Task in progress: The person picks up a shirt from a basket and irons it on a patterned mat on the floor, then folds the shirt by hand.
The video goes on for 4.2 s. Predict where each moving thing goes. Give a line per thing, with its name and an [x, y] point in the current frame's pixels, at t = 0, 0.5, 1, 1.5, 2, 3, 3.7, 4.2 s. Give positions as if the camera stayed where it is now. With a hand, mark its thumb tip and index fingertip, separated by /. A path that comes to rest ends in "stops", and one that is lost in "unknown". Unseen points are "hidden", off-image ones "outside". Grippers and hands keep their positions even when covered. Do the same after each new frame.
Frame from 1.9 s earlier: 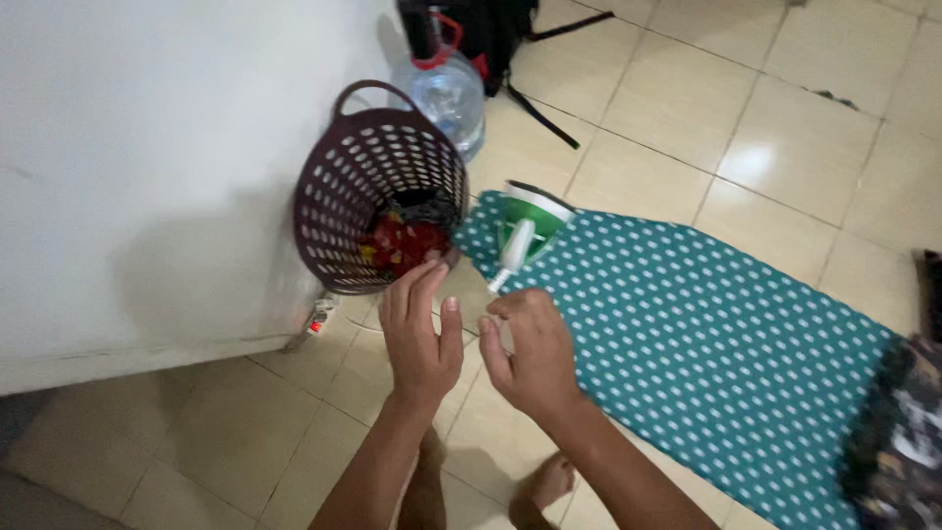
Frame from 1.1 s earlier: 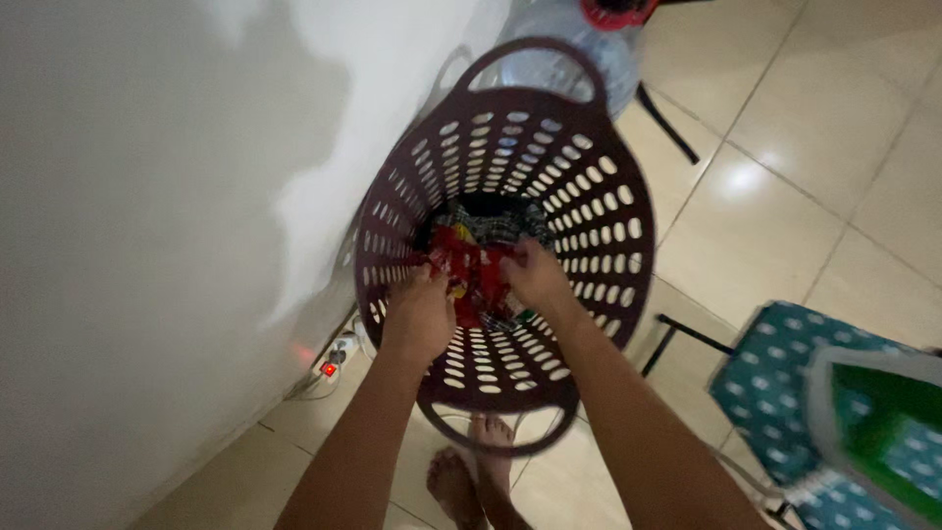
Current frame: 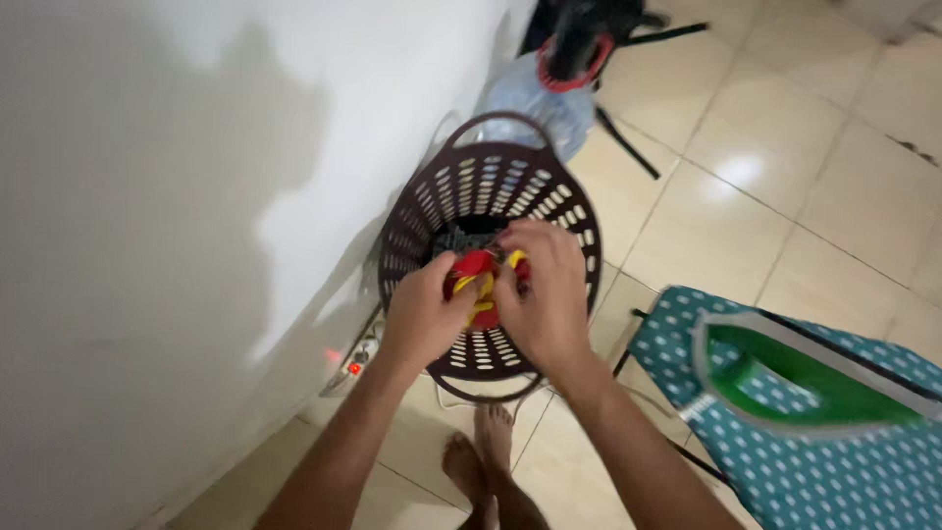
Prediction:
red and yellow patterned shirt: [483, 286] outside outside outside outside outside outside [936, 468]
green and white iron: [795, 380] [795, 380] [795, 380] [795, 380] [795, 380] [795, 380] [849, 369] outside
left hand: [476, 284]/[461, 277] [672, 465]/[678, 410] outside outside [848, 479]/[848, 412] [724, 375]/[680, 364] [880, 369]/[834, 373] [784, 311]/[767, 304]
right hand: [505, 265]/[512, 241] outside/[732, 514] outside outside outside [836, 524]/[879, 491] [866, 426]/[866, 405] outside

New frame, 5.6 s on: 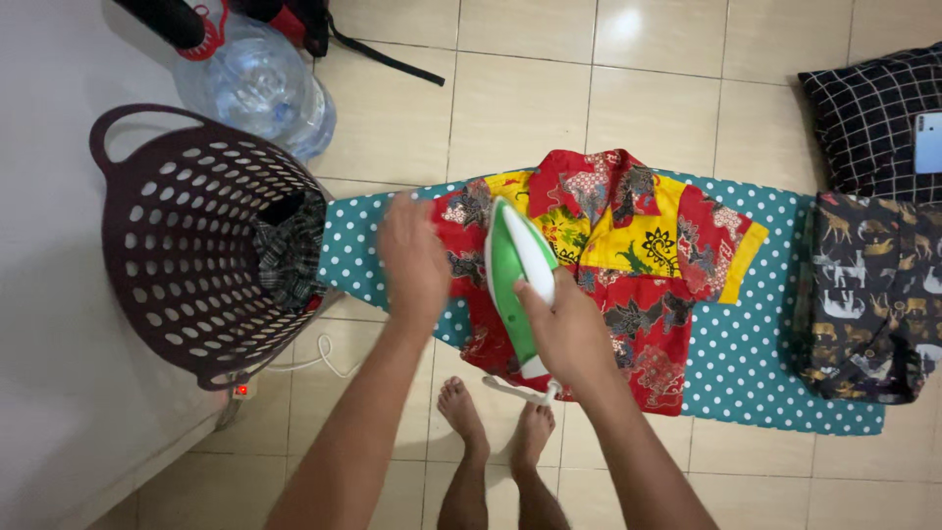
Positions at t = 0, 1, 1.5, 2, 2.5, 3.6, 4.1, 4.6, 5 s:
green and white iron: [521, 287] [546, 269] [533, 338] [634, 320] [650, 263] [706, 252] [646, 240] [683, 284] [745, 280]
left hand: [431, 229]/[426, 205] [469, 265]/[468, 227] [466, 265]/[457, 235] [524, 294]/[507, 267] [602, 225]/[592, 223] [604, 142]/[605, 142] [613, 136]/[609, 129] [624, 189]/[621, 164] [639, 199]/[641, 168]
right hand: [520, 287]/[547, 291] [544, 257]/[567, 264] [552, 348]/[549, 350] [655, 328]/[659, 325] [680, 257]/[689, 260] [746, 237]/[736, 255] [675, 228]/[673, 243] [714, 279]/[716, 277] [779, 266]/[776, 284]

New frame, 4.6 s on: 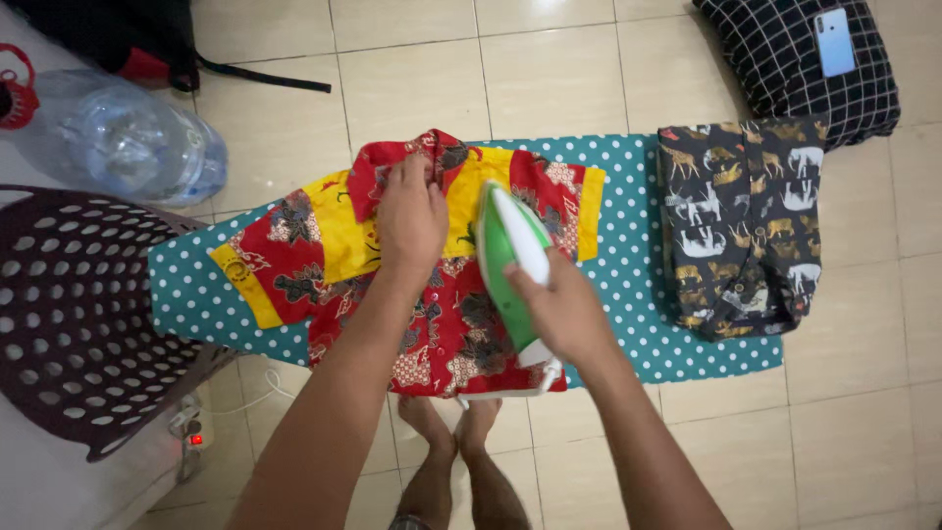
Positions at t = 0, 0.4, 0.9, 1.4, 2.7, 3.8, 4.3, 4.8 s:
green and white iron: [517, 269] [587, 254] [594, 246] [609, 264] [486, 376] [339, 373] [356, 377] [356, 297]
left hand: [436, 186]/[426, 162] [457, 193]/[454, 160] [499, 222]/[492, 177] [489, 253]/[473, 199] [381, 348]/[363, 307] [296, 297]/[278, 305] [289, 287]/[264, 288] [287, 297]/[265, 296]
right hand: [511, 267]/[530, 261] [582, 240]/[597, 255] [591, 231]/[609, 243] [607, 252]/[621, 261] [492, 370]/[510, 355] [333, 352]/[372, 337] [356, 361]/[389, 354] [345, 264]/[386, 261]

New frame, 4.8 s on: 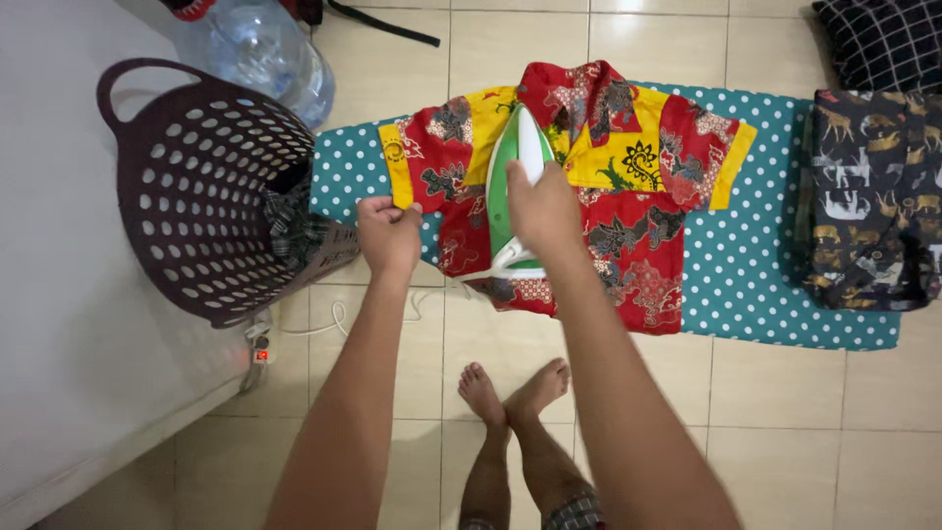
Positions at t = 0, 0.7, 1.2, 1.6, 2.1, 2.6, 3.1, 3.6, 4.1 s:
red and yellow patterned shirt: [574, 194] [574, 194] [574, 194] [574, 194] [563, 200] [567, 197] [552, 207] [615, 11] [577, 154]
green and white iron: [521, 191] [488, 251] [386, 170] [323, 157] [363, 165] [342, 160] stops
left hand: [417, 205]/[394, 202] [417, 202]/[393, 196] [395, 205]/[390, 209] [345, 195]/[325, 186] [386, 208]/[362, 199] [438, 252]/[409, 260] [489, 299]/[496, 295] outside [469, 232]/[443, 225]
right hand: [510, 161]/[537, 172] [476, 241]/[502, 246] [385, 259]/[402, 219] [574, 242]/[601, 220] [649, 244]/[656, 258] [669, 248]/[650, 241] [709, 255]/[693, 240] outside [717, 243]/[718, 235]

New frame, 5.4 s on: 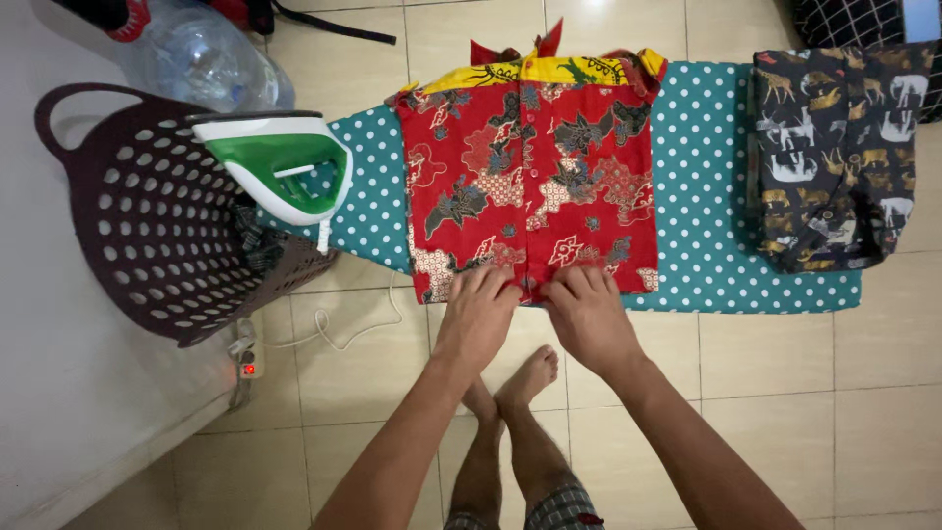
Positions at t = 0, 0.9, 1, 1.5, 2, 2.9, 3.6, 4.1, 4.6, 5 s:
green and white iron: [280, 166] [437, 191] [474, 227] [486, 177] [514, 296] [620, 211] [638, 182] [607, 252] [574, 293] [425, 272]
left hand: [511, 302]/[515, 292] [406, 203]/[409, 214] [418, 219]/[422, 218] [409, 269]/[419, 249] [407, 228]/[408, 218] [540, 252]/[535, 206] [541, 251]/[535, 205] [538, 253]/[519, 204] [421, 276]/[409, 249] [387, 237]/[400, 260]
right hand: [549, 305]/[547, 291] [415, 259]/[437, 210] [457, 241]/[478, 220] [469, 145]/[500, 147] [516, 285]/[536, 287] [619, 201]/[640, 190] [632, 168]/[657, 164] [598, 250]/[620, 239] [577, 291]/[585, 285] [409, 270]/[430, 258]

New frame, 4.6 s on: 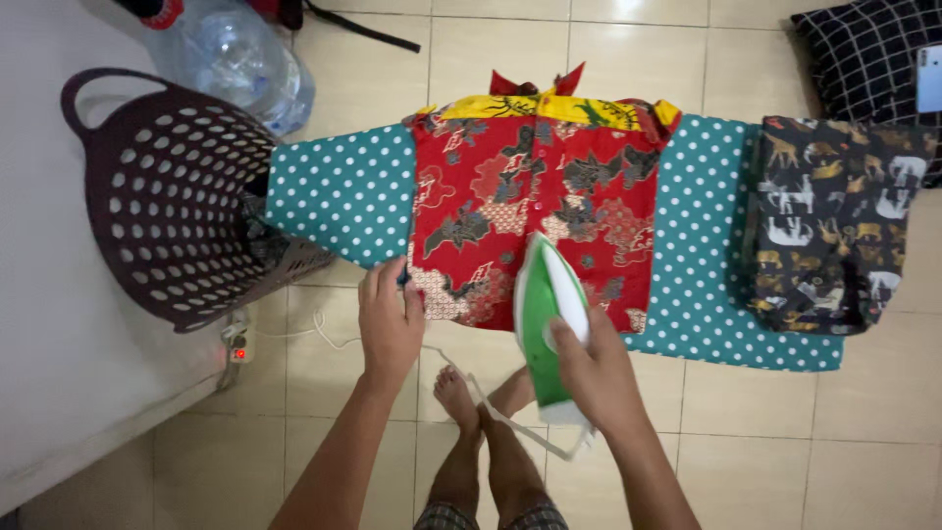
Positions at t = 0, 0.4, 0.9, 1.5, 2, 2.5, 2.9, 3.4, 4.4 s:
red and yellow patterned shirt: [536, 206] [536, 206] [536, 206] [552, 197] [543, 133] outside [543, 224] [536, 207] [536, 207]
green and white iron: [553, 324] [409, 288] [268, 166] stops
left hand: [410, 287]/[401, 260] [380, 247]/[390, 269] [314, 212]/[297, 208] [317, 216]/[278, 206] [449, 188]/[446, 166] outside [416, 344]/[430, 315] [484, 283]/[476, 231] [295, 197]/[240, 182]
right hand: [559, 320]/[568, 313] [398, 282]/[420, 271] [404, 237]/[429, 242] [482, 218]/[479, 221] [661, 53]/[624, 47] outside [670, 296]/[664, 291] [594, 253]/[616, 220] [359, 293]/[376, 246]

